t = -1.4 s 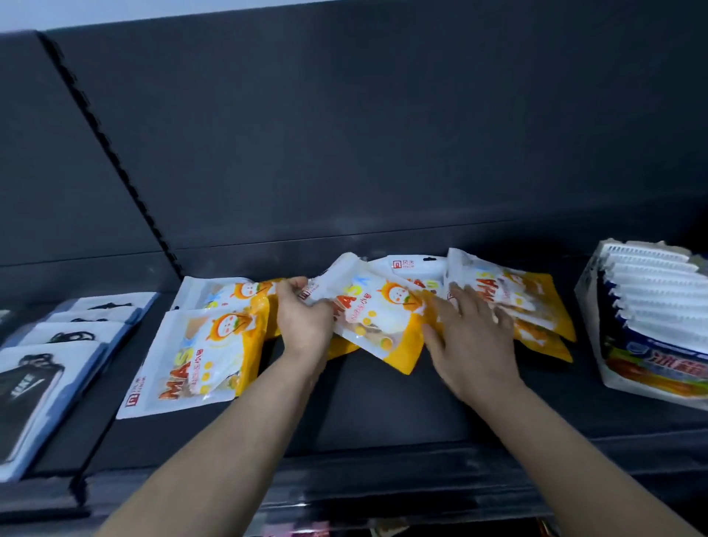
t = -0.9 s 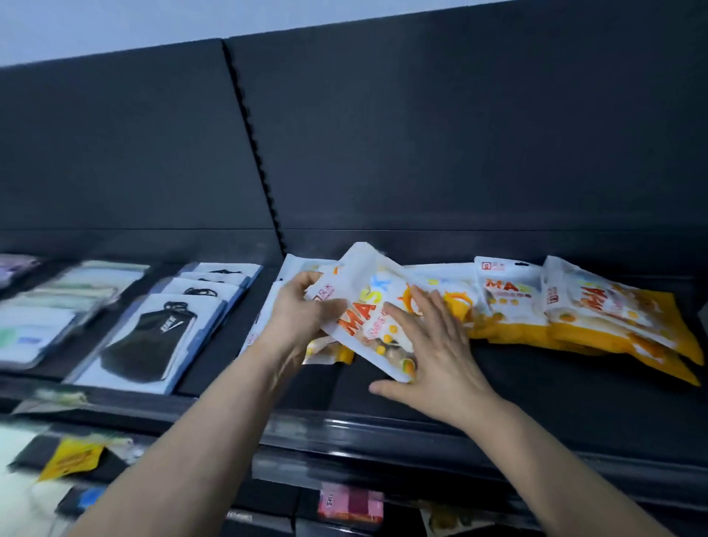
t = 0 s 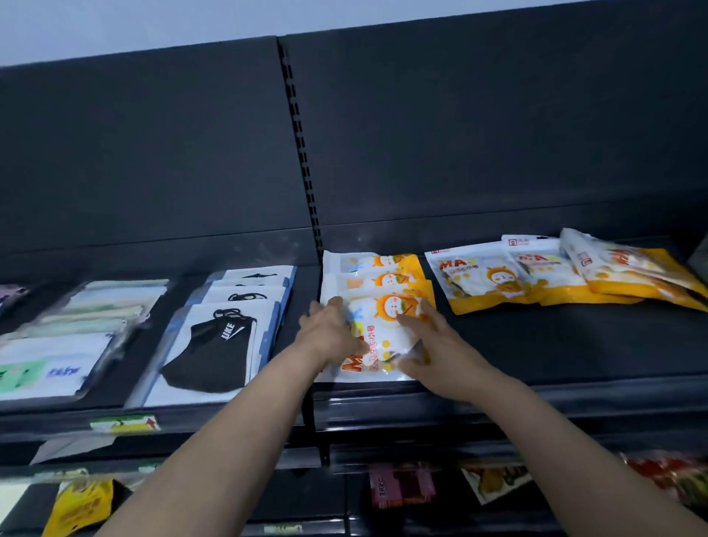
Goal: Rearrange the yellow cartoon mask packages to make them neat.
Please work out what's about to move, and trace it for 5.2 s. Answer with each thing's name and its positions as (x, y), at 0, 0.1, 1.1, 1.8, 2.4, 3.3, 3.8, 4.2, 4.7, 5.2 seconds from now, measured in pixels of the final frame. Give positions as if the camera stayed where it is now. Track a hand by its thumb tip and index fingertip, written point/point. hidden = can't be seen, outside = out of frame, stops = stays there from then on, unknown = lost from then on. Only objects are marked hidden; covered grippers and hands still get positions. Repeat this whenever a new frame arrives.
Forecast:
yellow cartoon mask package: (374, 335) (382, 335) (359, 337) stops
yellow cartoon mask package: (478, 276) (478, 276) (512, 287) (511, 276) (512, 245) stops
yellow cartoon mask package: (544, 271) (544, 271) (591, 258) (557, 234) (528, 292) (550, 259) stops
yellow cartoon mask package: (625, 264) (625, 264) (625, 264) (625, 264) (625, 264) (603, 262) (599, 264) (574, 256) (477, 319) (476, 315)
left hand: (368, 346)/(343, 301) (374, 327)/(353, 283) (525, 292)/(504, 275) (466, 250)/(443, 235) (508, 343)/(507, 280) (610, 247)/(586, 259) (614, 241)/(603, 249) (574, 241)/(591, 243) (494, 305)/(477, 257) (534, 340)/(500, 284)
right hand: (398, 360)/(395, 312) (410, 345)/(405, 304) (577, 287)/(590, 272) (604, 264)/(580, 232) (535, 336)/(517, 296) (675, 332)/(661, 292) (665, 303)/(655, 255) (654, 300)/(642, 256) (547, 348)/(527, 308) (540, 331)/(531, 295)

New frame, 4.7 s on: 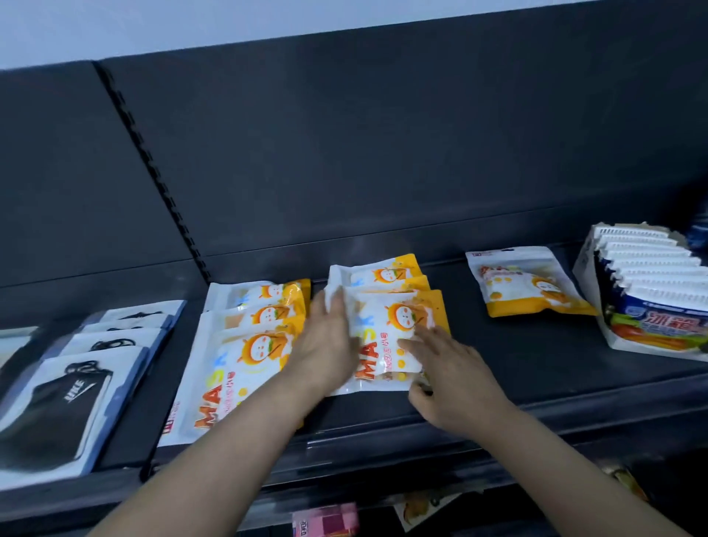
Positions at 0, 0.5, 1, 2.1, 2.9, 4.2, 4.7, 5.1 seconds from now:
yellow cartoon mask package: (389, 338) (394, 331) (375, 353) (375, 353) (375, 353) (375, 353) (375, 353) (390, 305)
yellow cartoon mask package: (525, 283) (525, 283) (525, 283) (473, 259) (357, 342) (402, 360) (410, 371) (408, 371)
left hand: (358, 339)/(344, 287) (402, 371)/(378, 311) (478, 290)/(464, 273) (454, 285)/(445, 270) (320, 350)/(311, 339) (371, 391)/(397, 330) (395, 401)/(391, 301) (394, 373)/(345, 295)
right hand: (410, 381)/(397, 338) (406, 363)/(402, 322) (521, 335)/(511, 296) (448, 325)/(466, 260) (389, 391)/(397, 313) (433, 382)/(426, 331) (414, 337)/(427, 296) (401, 317)/(430, 292)

